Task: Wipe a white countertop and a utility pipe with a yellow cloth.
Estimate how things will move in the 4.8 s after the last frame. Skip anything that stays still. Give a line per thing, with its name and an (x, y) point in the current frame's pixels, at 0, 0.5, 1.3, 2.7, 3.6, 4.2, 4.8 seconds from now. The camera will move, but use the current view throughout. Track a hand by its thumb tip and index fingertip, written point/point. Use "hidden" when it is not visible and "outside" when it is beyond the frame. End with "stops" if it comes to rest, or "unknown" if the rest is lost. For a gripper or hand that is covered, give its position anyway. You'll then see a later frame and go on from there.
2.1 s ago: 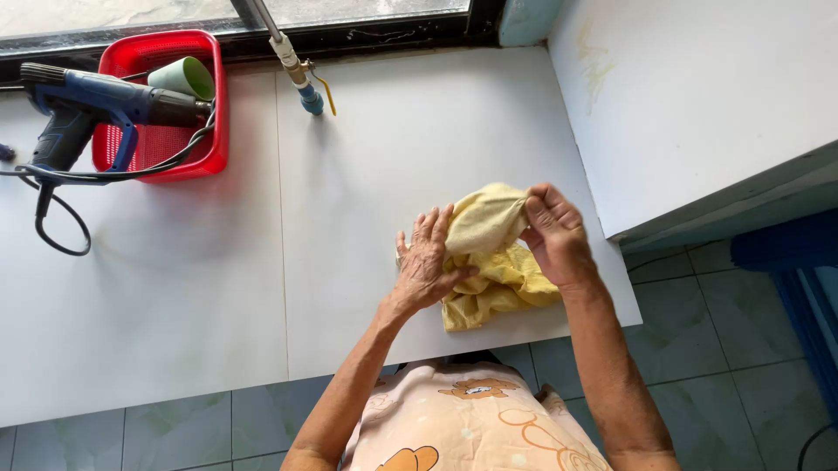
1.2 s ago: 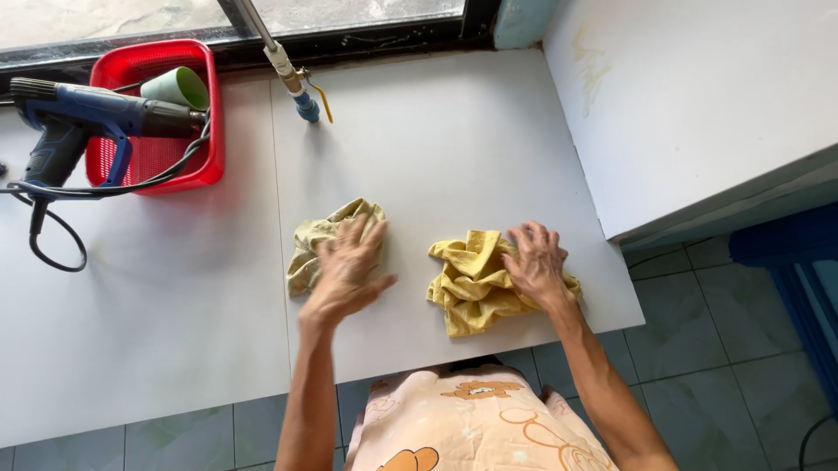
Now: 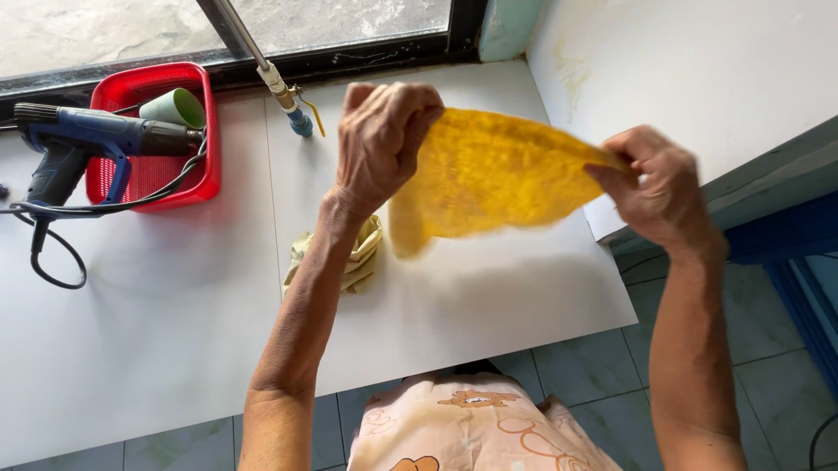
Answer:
yellow cloth: (495, 173) (477, 260) (481, 225) (501, 149) (478, 225) (523, 161) (522, 138)
left hand: (436, 107)/(432, 111) (399, 323)/(389, 315) (394, 217)/(367, 203) (434, 124)/(444, 111) (430, 230)/(427, 226) (509, 131)/(512, 110) (493, 137)/(491, 137)
right hand: (586, 166)/(598, 158) (584, 331)/(570, 321) (558, 251)/(582, 241) (569, 254)/(561, 252) (469, 254)/(480, 222) (534, 159)/(539, 131) (515, 161)/(511, 156)

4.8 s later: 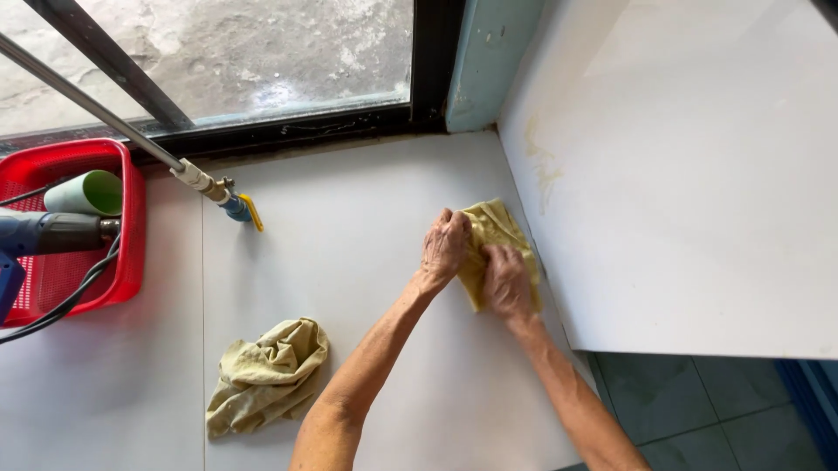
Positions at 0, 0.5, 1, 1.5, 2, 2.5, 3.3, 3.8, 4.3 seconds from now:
yellow cloth: (494, 246) (469, 159) (474, 120) (474, 123) (473, 184) (471, 254) (431, 231) (439, 239) (435, 248)
left hand: (465, 228)/(464, 227) (444, 162)/(451, 134) (456, 129)/(464, 119) (463, 138)/(469, 118) (464, 196)/(465, 186) (448, 231)/(449, 232) (395, 222)/(407, 226) (442, 240)/(417, 226) (399, 228)/(397, 237)
right hand: (491, 257)/(486, 248) (469, 174)/(478, 142) (484, 132)/(480, 120) (482, 148)/(481, 130) (481, 199)/(474, 180) (468, 271)/(477, 241) (472, 228)/(437, 238) (452, 276)/(457, 269) (465, 218)/(466, 205)

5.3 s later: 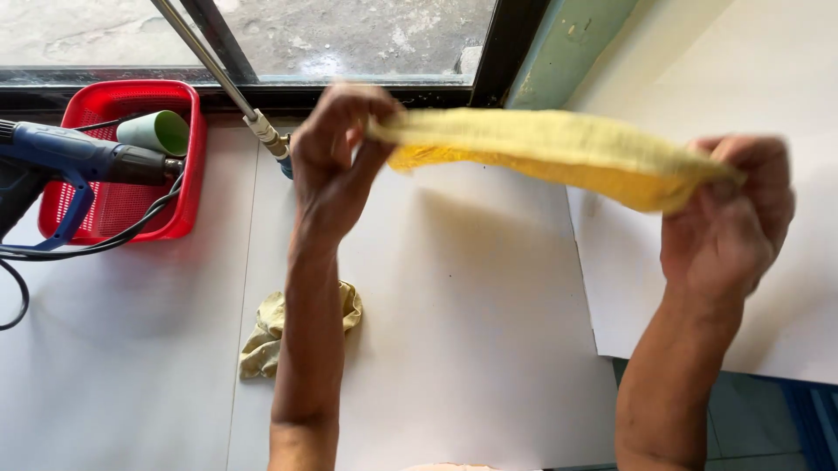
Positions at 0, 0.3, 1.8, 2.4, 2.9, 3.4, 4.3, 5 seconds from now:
yellow cloth: (550, 150) (477, 273) (536, 254) (524, 274) (490, 100) (485, 120) (485, 125) (485, 173)
left hand: (400, 129)/(396, 118) (386, 320)/(387, 311) (547, 226)/(531, 193) (486, 276)/(481, 267) (457, 115)/(465, 110) (466, 128)/(468, 123) (463, 132)/(475, 119) (464, 183)/(482, 167)
right hand: (715, 185)/(718, 177) (578, 351)/(571, 345) (485, 320)/(483, 323) (522, 234)/(521, 209) (528, 123)/(537, 98) (498, 159)/(492, 132) (505, 134)/(490, 117) (501, 174)/(486, 168)

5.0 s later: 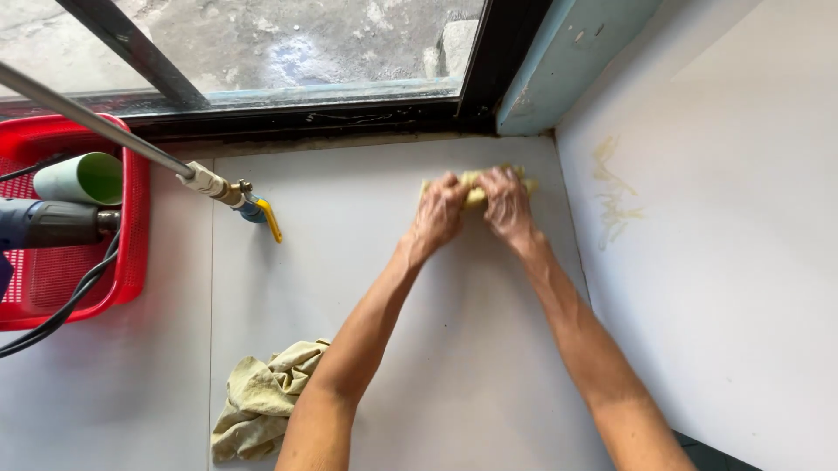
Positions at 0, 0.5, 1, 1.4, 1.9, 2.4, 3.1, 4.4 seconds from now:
yellow cloth: (475, 190) (451, 128) (436, 158) (464, 247) (486, 135) (511, 238) (514, 135) (415, 215)
left hand: (451, 203)/(472, 185) (423, 147)/(439, 134) (415, 176)/(433, 153) (441, 263)/(457, 249) (466, 155)/(478, 148) (487, 247)/(502, 244) (505, 150)/(513, 137) (396, 230)/(413, 211)
right hand: (494, 189)/(477, 183) (476, 134)/(454, 129) (462, 158)/(443, 148) (486, 248)/(466, 243) (512, 153)/(490, 134) (543, 245)/(517, 231) (530, 153)/(524, 133) (444, 216)/(427, 204)

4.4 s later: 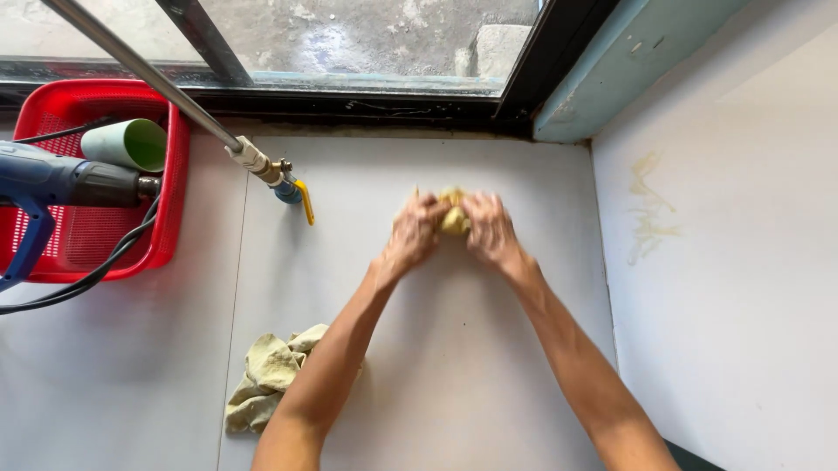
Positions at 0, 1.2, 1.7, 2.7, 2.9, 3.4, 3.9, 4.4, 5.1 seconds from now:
yellow cloth: (452, 212) (511, 136) (486, 131) (420, 285) (430, 244) (420, 127) (451, 313) (418, 229) (481, 291)
left hand: (431, 225)/(450, 208) (529, 166)/(527, 137) (469, 160)/(471, 150) (401, 320)/(406, 286) (413, 274)/(431, 248) (409, 162)/(421, 124) (425, 351)/(448, 315) (403, 246)/(418, 230) (444, 308)/(475, 292)
right hand: (479, 216)/(464, 203) (535, 156)/(531, 144) (487, 157)/(487, 139) (438, 301)/(420, 285) (461, 245)/(440, 243) (448, 142)/(428, 125) (489, 331)/(461, 314) (450, 252)/(427, 239) (513, 317)/(482, 294)

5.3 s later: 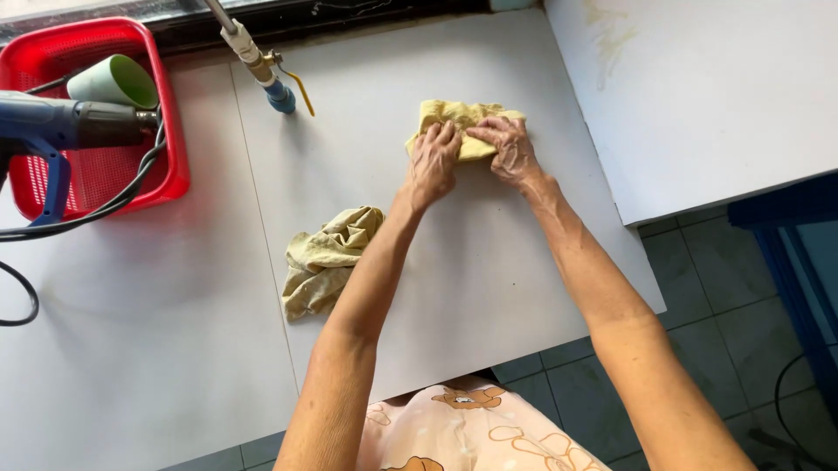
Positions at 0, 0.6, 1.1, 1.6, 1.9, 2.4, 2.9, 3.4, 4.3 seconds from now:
yellow cloth: (467, 128) (503, 239) (530, 341) (592, 342) (588, 194) (538, 106) (566, 156) (636, 305) (565, 239)
left hand: (442, 163)/(456, 145) (487, 288)/(505, 250) (514, 385)/(536, 352) (563, 352)/(589, 339) (560, 211)/(579, 193) (515, 132)/(532, 105) (541, 185)/(568, 155) (609, 325)/(637, 304) (552, 272)/(555, 236)
right hand: (500, 150)/(468, 134) (545, 248)/(510, 241) (574, 350)/(542, 339) (628, 334)/(594, 321) (617, 188)/(585, 181) (565, 139)/(543, 110) (585, 196)/(578, 166) (663, 345)/(648, 315) (571, 278)/(574, 236)

